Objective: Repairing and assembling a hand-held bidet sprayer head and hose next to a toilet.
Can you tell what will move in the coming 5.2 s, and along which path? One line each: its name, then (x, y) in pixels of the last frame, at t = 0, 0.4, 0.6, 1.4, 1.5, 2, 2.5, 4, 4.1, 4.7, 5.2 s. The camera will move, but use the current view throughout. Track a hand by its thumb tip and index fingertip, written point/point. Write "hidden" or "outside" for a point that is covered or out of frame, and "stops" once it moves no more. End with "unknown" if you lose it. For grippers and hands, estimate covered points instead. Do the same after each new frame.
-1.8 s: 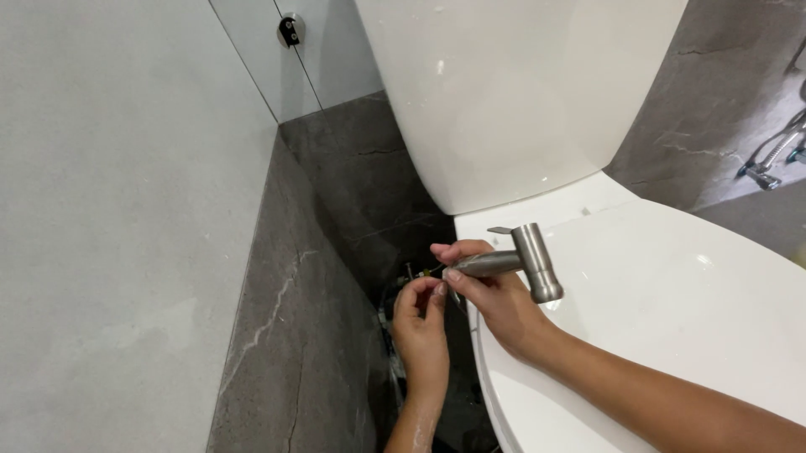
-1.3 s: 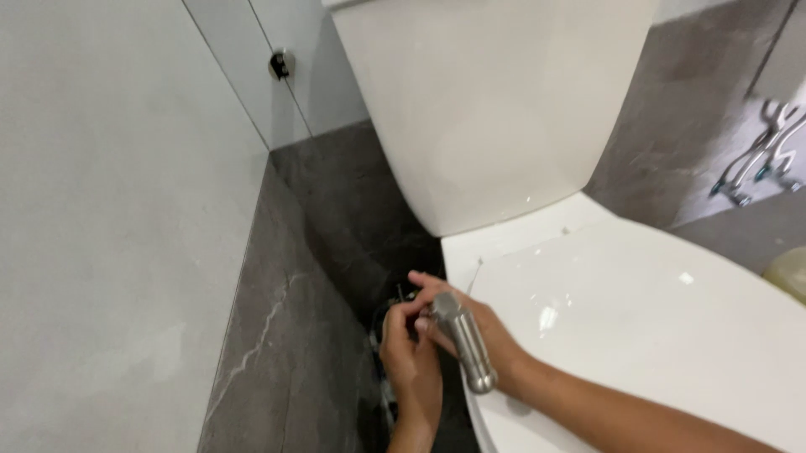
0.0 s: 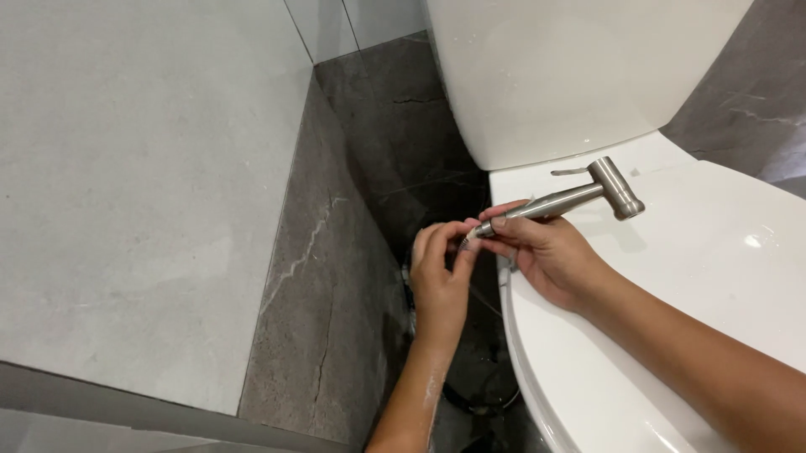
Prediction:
steel bidet sprayer: (557, 203) (553, 181) (553, 166) (574, 145) (578, 146) (584, 148) (567, 155) (464, 136) (468, 138) (437, 126) (422, 148)
flexible metal hose: (463, 248) (502, 280) (493, 285) (488, 265) (488, 265) (490, 265) hidden (491, 279) (490, 280) (492, 253) (495, 254)
strip of off-white tape: (471, 235) (494, 244) (505, 248) (507, 242) (511, 249) (509, 245) (506, 246) (487, 237) (488, 234) (487, 210) (485, 209)
left hand: (471, 239)/(465, 227) (497, 249)/(494, 238) (492, 241)/(512, 254) (507, 252)/(496, 232) (504, 247)/(500, 231) (515, 253)/(500, 235) (496, 240)/(522, 252) (479, 155)/(493, 163) (470, 153)/(495, 160) (464, 134)/(453, 122) (440, 146)/(439, 137)
right hand: (501, 219)/(488, 217) (511, 198)/(505, 211) (513, 188)/(508, 206) (536, 175)/(516, 188) (539, 181)/(517, 188) (545, 181)/(522, 186) (534, 177)/(508, 203) (528, 168)/(502, 160) (518, 186)/(499, 176) (496, 224)/(497, 208) (496, 223)/(500, 210)

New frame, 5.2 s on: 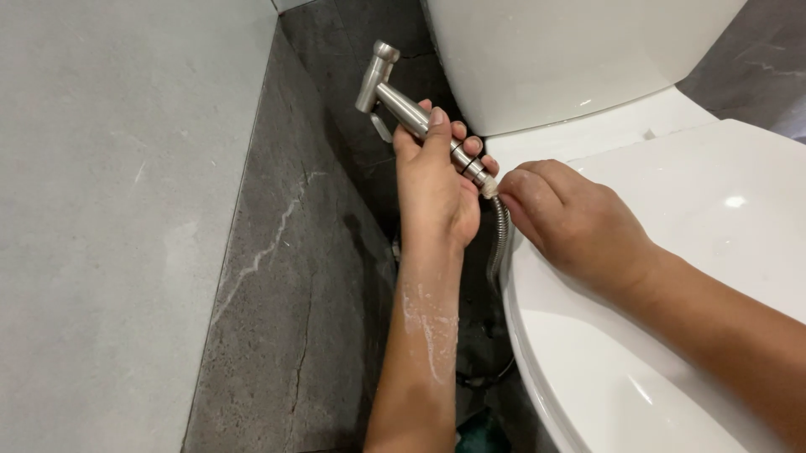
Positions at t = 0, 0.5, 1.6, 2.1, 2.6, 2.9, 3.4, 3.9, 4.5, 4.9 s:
steel bidet sprayer: (413, 116) (424, 117) (426, 128) (418, 132) (433, 131) (426, 135) (426, 138) (425, 143) (436, 120) (391, 125)
flexible metal hose: (500, 239) (503, 240) (501, 243) (496, 242) (502, 245) (503, 244) (501, 250) (507, 253) (504, 262) (488, 263)
strip of off-white tape: (490, 187) (495, 190) (490, 197) (481, 196) (492, 193) (489, 188) (488, 194) (495, 198) (491, 197) (462, 210)
left hand: (435, 113)/(433, 102) (448, 115)/(446, 108) (440, 120)/(445, 133) (409, 125)/(438, 129) (418, 123)/(449, 128) (409, 123)/(442, 134) (400, 129)/(444, 143) (389, 136)/(444, 150) (396, 115)/(443, 88) (357, 98)/(396, 112)
right hand: (503, 204)/(508, 188) (514, 197)/(518, 183) (503, 205)/(507, 189) (507, 195)/(499, 193) (503, 184)/(507, 183) (508, 189)/(502, 186) (507, 181)/(498, 195) (504, 183)/(501, 199) (500, 207)/(487, 191) (495, 212)/(487, 192)

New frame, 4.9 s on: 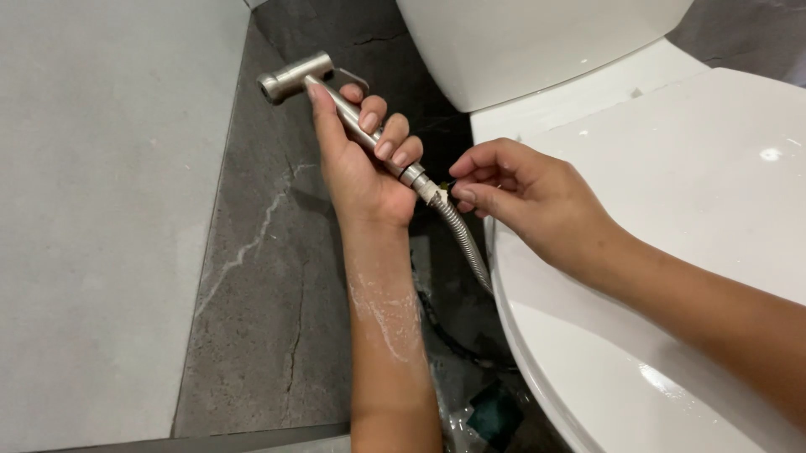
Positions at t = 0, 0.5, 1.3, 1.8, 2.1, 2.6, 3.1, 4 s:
steel bidet sprayer: (351, 116) (350, 107) (353, 118) (371, 115) (351, 109) (355, 115) (477, 57) (570, 67)
flexible metal hose: (467, 245) (474, 263) (482, 263) (482, 255) (479, 258) (481, 261) (462, 253) (471, 201)
strip of off-white tape: (433, 194) (446, 194) (445, 191) (453, 179) (445, 177) (449, 181) (469, 167) (501, 143)
left hand: (312, 93)/(354, 101) (294, 93)/(371, 117) (310, 101)/(365, 117) (324, 97)/(385, 115) (322, 96)/(362, 116) (326, 104)/(365, 125) (444, 61)/(462, 59) (494, 129)/(499, 131)
right hand: (466, 193)/(457, 173) (460, 192)/(462, 187) (465, 199)/(458, 176) (462, 171)/(467, 171) (461, 171)/(451, 178) (456, 169)/(455, 187) (469, 162)/(456, 123) (556, 90)/(561, 46)

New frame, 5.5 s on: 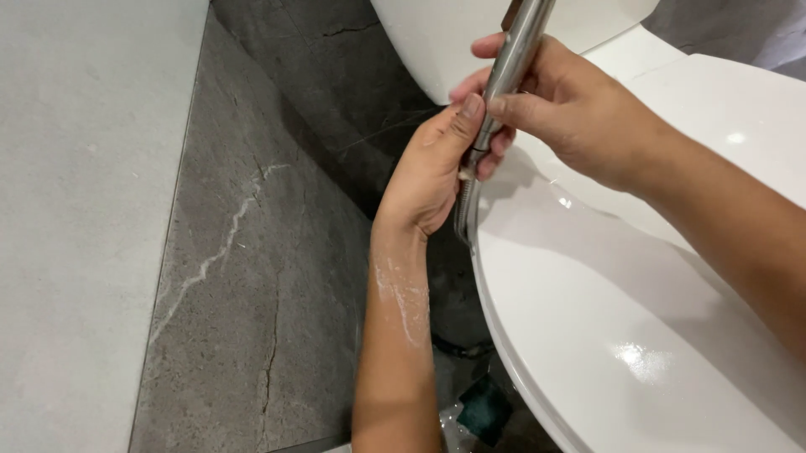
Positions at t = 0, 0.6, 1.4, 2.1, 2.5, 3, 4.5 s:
steel bidet sprayer: (513, 60) (375, 74) (381, 81) (377, 77) (368, 76) (382, 80) (393, 87)
flexible metal hose: (463, 211) (459, 206) (471, 194) (469, 189) (460, 200) (468, 196) (473, 204)
strip of off-white tape: (466, 174) (463, 155) (459, 130) (470, 108) (464, 142) (469, 129) (459, 148)
left hand: (469, 98)/(506, 138) (404, 80)/(418, 83) (412, 81)/(421, 85) (411, 78)/(418, 83) (382, 71)/(406, 91) (389, 72)/(415, 91) (411, 85)/(429, 88)
right hand: (499, 108)/(484, 51) (456, 172)/(451, 141) (471, 122)/(475, 123) (472, 116)/(474, 126) (469, 143)/(465, 129) (473, 133)/(465, 122) (467, 160)/(458, 131)

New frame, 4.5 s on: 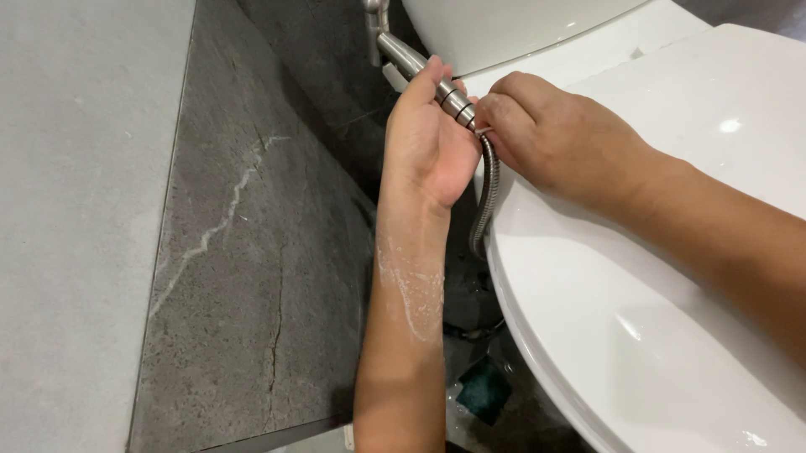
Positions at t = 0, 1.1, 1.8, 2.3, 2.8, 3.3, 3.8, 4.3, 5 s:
steel bidet sprayer: (412, 65) (407, 63) (411, 51) (423, 39) (428, 33) (433, 31) (426, 25) (497, 35) (568, 40)
flexible metal hose: (489, 191) (486, 193) (488, 187) (494, 184) (499, 185) (501, 177) (494, 175) (481, 193) (498, 179)
strip of off-white tape: (482, 131) (493, 126) (491, 125) (499, 121) (524, 124) (507, 121) (498, 117) (499, 153) (511, 137)
left hand: (430, 64)/(449, 69) (421, 59)/(443, 64) (426, 56)/(449, 63) (441, 53)/(463, 54) (448, 49)/(475, 46) (450, 47)/(477, 42) (433, 44)/(465, 48) (494, 71)/(510, 67) (501, 132)/(505, 125)
right hand: (489, 144)/(482, 113) (491, 134)/(498, 117) (500, 122)/(496, 122) (504, 118)/(513, 125) (503, 131)/(519, 120) (511, 125)/(523, 118) (510, 112)/(511, 110) (497, 86)/(489, 53) outside/(566, 9)

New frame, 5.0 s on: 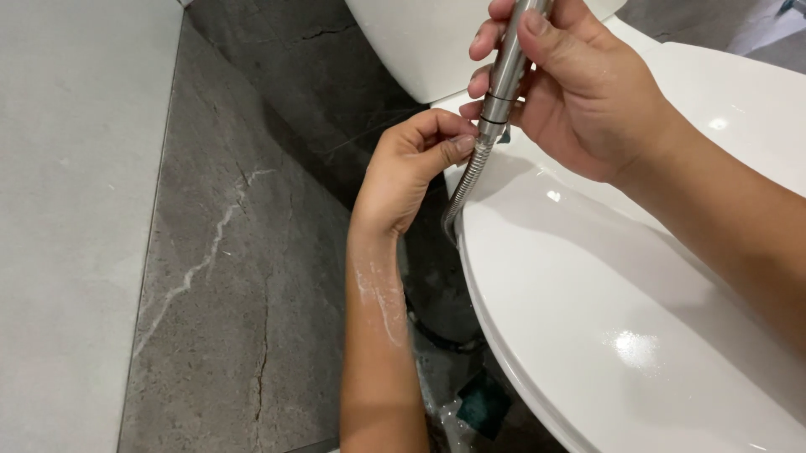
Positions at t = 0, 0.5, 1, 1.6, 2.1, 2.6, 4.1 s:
steel bidet sprayer: (514, 50) (514, 51) (519, 43) (536, 42) (554, 54) (553, 53) (565, 58)
flexible metal hose: (465, 186) (465, 190) (460, 179) (478, 155) (502, 142) (506, 144) (486, 176)
strip of off-white tape: (480, 143) (478, 149) (465, 131) (484, 128) (497, 111) (499, 110) hidden
left hand: (470, 139)/(474, 132) (472, 143)/(482, 145) (455, 131)/(461, 133) (488, 132)/(486, 116) (497, 120)/(494, 119) (498, 125)/(496, 127) (489, 136)/(492, 134)
right hand: (537, 9)/(508, 22) (537, 15)/(513, 29) (539, 6)/(531, 33) outside/(543, 15) (580, 13)/(569, 22) (573, 12)/(560, 28) outside/(551, 51)

